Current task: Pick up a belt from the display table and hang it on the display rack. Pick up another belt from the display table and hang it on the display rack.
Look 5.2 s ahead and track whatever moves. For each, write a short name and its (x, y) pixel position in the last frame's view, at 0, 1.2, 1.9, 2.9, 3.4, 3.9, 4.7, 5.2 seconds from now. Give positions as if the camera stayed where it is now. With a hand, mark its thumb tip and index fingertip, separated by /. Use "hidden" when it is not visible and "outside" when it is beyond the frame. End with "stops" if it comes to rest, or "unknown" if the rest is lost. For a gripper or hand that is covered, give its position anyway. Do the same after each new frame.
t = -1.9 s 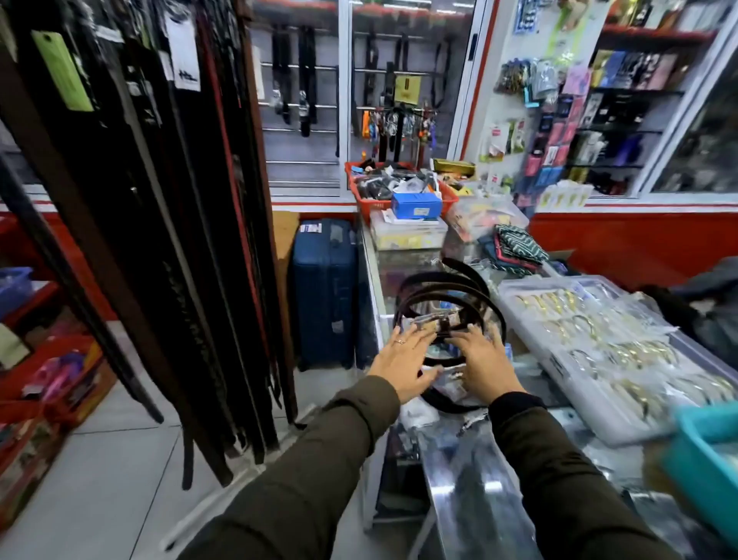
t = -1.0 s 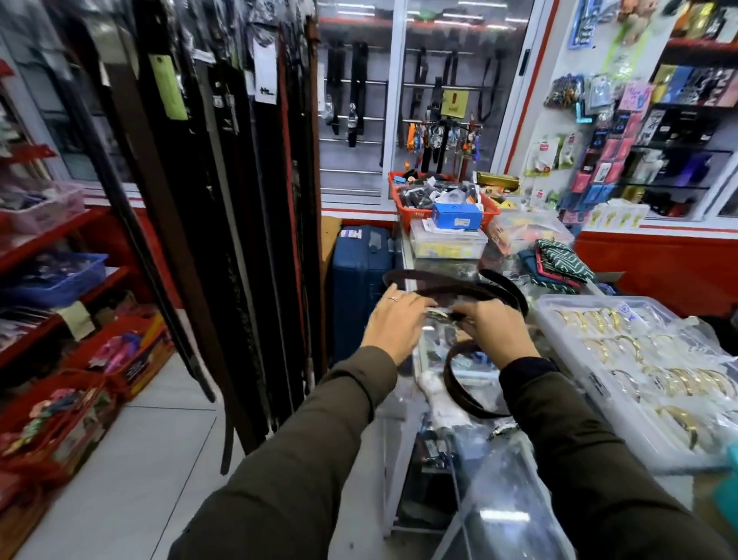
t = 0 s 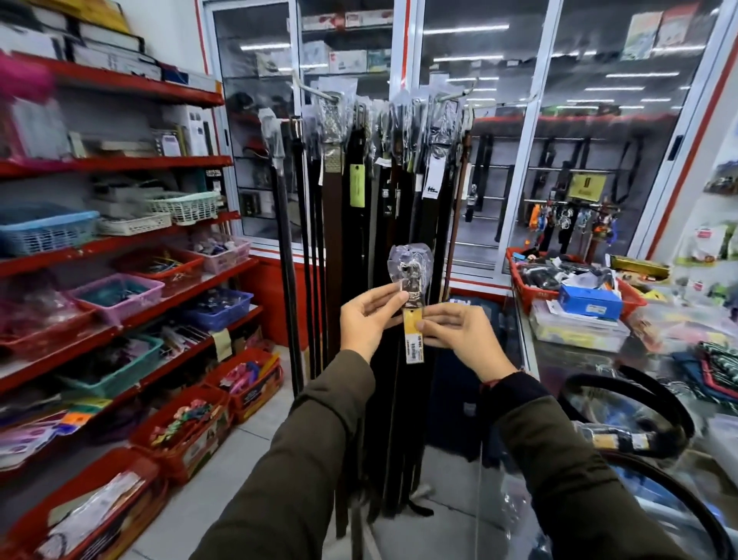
dark leather belt with yellow tag: (406, 375) (324, 263) (330, 262) (324, 293) stops
dark leather belt with silver buckle: (669, 496) (669, 496) (669, 496) (669, 496) (661, 513) (622, 504) (425, 475) (362, 402)
left hand: (404, 298)/(401, 288) (292, 117)/(294, 120) (302, 159)/(302, 144) (521, 423)/(526, 394) outside/(654, 546) (575, 512)/(591, 504) (427, 394)/(424, 382) (360, 313)/(361, 304)
right hand: (417, 324)/(417, 316) (306, 113)/(308, 122) (337, 165)/(337, 151) (578, 449)/(577, 415) outside (643, 555)/(617, 526) (435, 404)/(438, 387) (371, 313)/(371, 300)

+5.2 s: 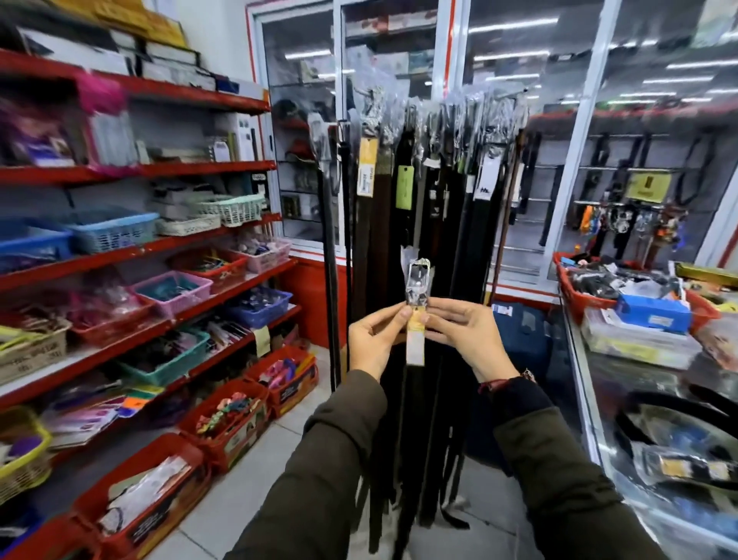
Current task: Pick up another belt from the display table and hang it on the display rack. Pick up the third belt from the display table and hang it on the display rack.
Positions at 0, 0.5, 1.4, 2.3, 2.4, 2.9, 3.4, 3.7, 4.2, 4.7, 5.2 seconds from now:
dark leather belt with silver buckle: (413, 404) (364, 284) stops
black belt with plastic-wrapped buckle: (680, 441) (680, 441) (680, 441) (680, 441) (680, 441) (695, 425) (675, 435) (621, 443) (537, 422) (484, 354) (493, 281)
left hand: (409, 313)/(410, 305) (352, 156)/(349, 151) (353, 183)/(352, 161) (542, 382)/(547, 356) (572, 395)/(576, 370) (664, 458)/(664, 437) (626, 446)/(625, 439) (563, 402)/(537, 385) (514, 334)/(505, 334) (501, 241)/(491, 240) (511, 157)/(503, 155)
right hand: (421, 315)/(421, 301) (370, 158)/(375, 147) (396, 188)/(393, 168) (598, 406)/(600, 366) (634, 430)/(634, 387) (719, 476)/(705, 459) (679, 480)/(678, 478) (596, 434)/(613, 446) (523, 363)/(540, 360) (505, 272)/(507, 255) (526, 161)/(524, 155)

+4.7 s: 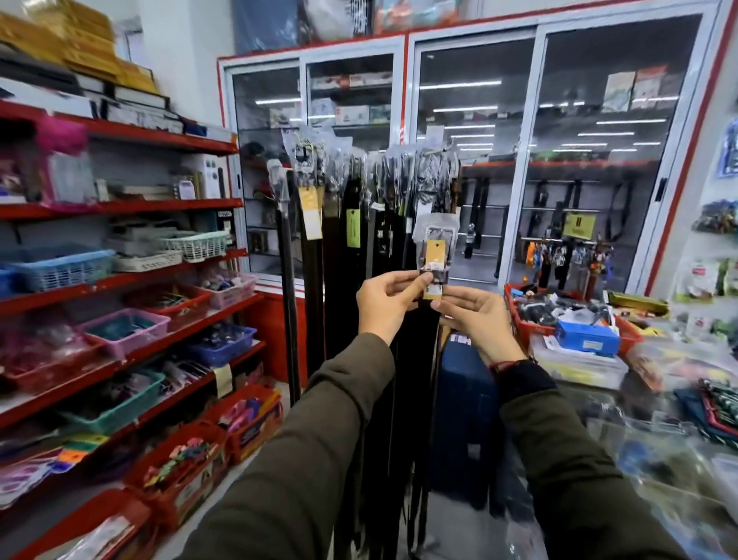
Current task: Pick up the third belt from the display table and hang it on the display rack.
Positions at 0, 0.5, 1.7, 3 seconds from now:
black belt with plastic-wrapped buckle: (422, 381) (428, 312) (429, 282) (429, 282)
left hand: (427, 277)/(421, 276) (431, 205)/(427, 203) (423, 219)/(425, 174) (314, 209)/(310, 172)
right hand: (433, 305)/(435, 290) (444, 209)/(445, 204) (440, 217)/(448, 179) (323, 210)/(330, 174)

